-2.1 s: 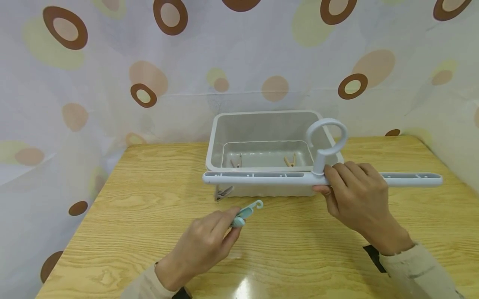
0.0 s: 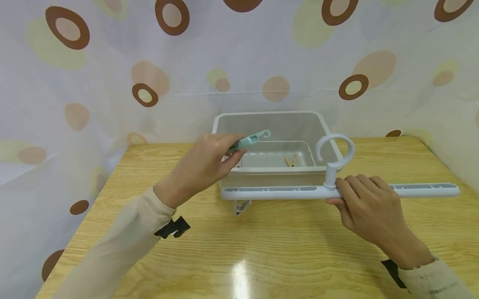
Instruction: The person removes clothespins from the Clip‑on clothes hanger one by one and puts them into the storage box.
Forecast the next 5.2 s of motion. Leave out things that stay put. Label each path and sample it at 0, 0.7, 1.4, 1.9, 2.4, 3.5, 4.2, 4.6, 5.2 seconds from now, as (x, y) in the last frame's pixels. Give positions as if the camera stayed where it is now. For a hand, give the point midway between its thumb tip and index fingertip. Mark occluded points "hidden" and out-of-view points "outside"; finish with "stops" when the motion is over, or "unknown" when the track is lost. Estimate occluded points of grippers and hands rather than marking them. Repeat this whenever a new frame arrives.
white clip-on clothes hanger: (330, 191) (335, 194) (336, 193) (334, 195) (333, 195) (332, 197) (324, 191) (322, 188) (315, 184)
teal clothespin: (250, 140) (240, 133) (241, 142) (242, 145) (242, 149) hidden hidden hidden hidden
gray clothespin: (242, 207) (246, 209) (248, 210) (248, 211) (248, 213) (247, 216) (238, 211) (236, 208) (226, 205)
left hand: (251, 150) (243, 139) (242, 147) (243, 150) (244, 153) (249, 146) (237, 147) (226, 150) (216, 176)
right hand: (339, 192) (343, 194) (342, 193) (341, 193) (340, 195) (339, 196) (332, 191) (330, 188) (323, 182)

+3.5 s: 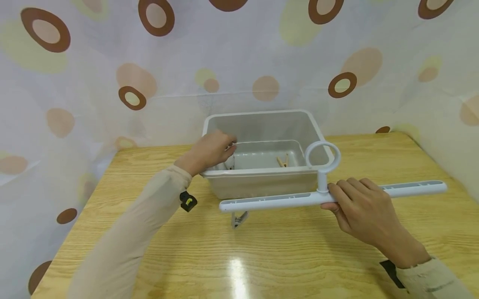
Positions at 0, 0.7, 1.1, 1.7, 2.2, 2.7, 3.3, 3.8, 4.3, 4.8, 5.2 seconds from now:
white clip-on clothes hanger: (323, 196) (315, 191) (313, 187) (306, 184) (304, 179) (309, 174) (309, 177) (312, 176) (313, 174) (314, 175) (318, 175)
gray clothespin: (239, 218) (230, 214) (227, 211) (216, 209) (216, 204) (219, 196) (213, 195) (195, 190) (192, 188) (192, 187) (194, 179)
left hand: (240, 147) (227, 148) (216, 152) (207, 178) (210, 196) (229, 199) (223, 199) (201, 188) (199, 187) (197, 189) (195, 179)
right hand: (330, 195) (323, 190) (320, 187) (314, 182) (313, 179) (316, 177) (316, 178) (319, 175) (319, 173) (320, 175) (323, 174)

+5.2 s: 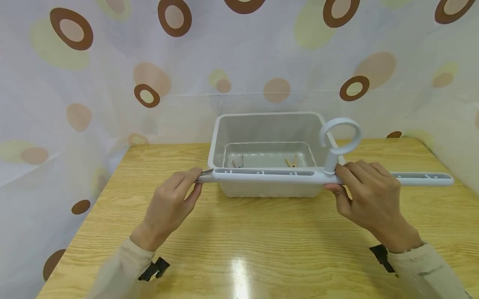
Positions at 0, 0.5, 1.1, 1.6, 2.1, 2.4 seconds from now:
white clip-on clothes hanger: (329, 176) (342, 173) (339, 183) (343, 191) (342, 194) hidden
gray clothespin: (206, 176) (209, 159) (215, 139) (230, 124) (243, 113) hidden
left hand: (207, 176) (207, 157) (215, 139) (231, 127) (245, 118) unknown
right hand: (334, 176) (348, 173) (345, 183) (350, 192) (348, 195) unknown

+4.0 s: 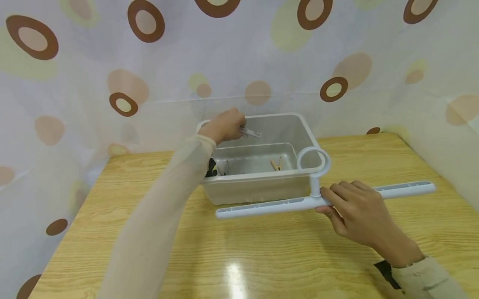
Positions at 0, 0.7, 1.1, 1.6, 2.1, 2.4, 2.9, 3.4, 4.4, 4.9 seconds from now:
white clip-on clothes hanger: (315, 200) (313, 202) (311, 201) (310, 204) (312, 212) (309, 217) (303, 231) (298, 239) (287, 247) (279, 246)
gray clothespin: (249, 132) (239, 165) stops
left hand: (246, 136) (241, 150) (242, 126) (221, 127) (215, 144) stops
right hand: (322, 198) (320, 200) (318, 201) (317, 203) (318, 211) (317, 217) (311, 230) (305, 242) (294, 247) (287, 246)

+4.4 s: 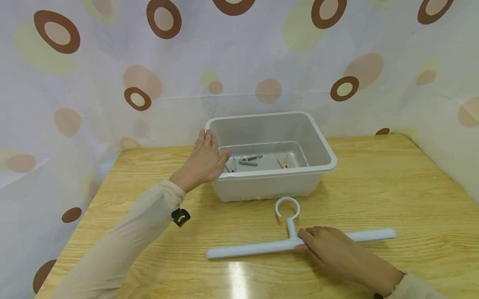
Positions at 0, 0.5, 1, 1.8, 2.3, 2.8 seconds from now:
white clip-on clothes hanger: (295, 242) (287, 241) (286, 237) (286, 240) (285, 239) hidden
right hand: (303, 243) (295, 241) (293, 239) stops

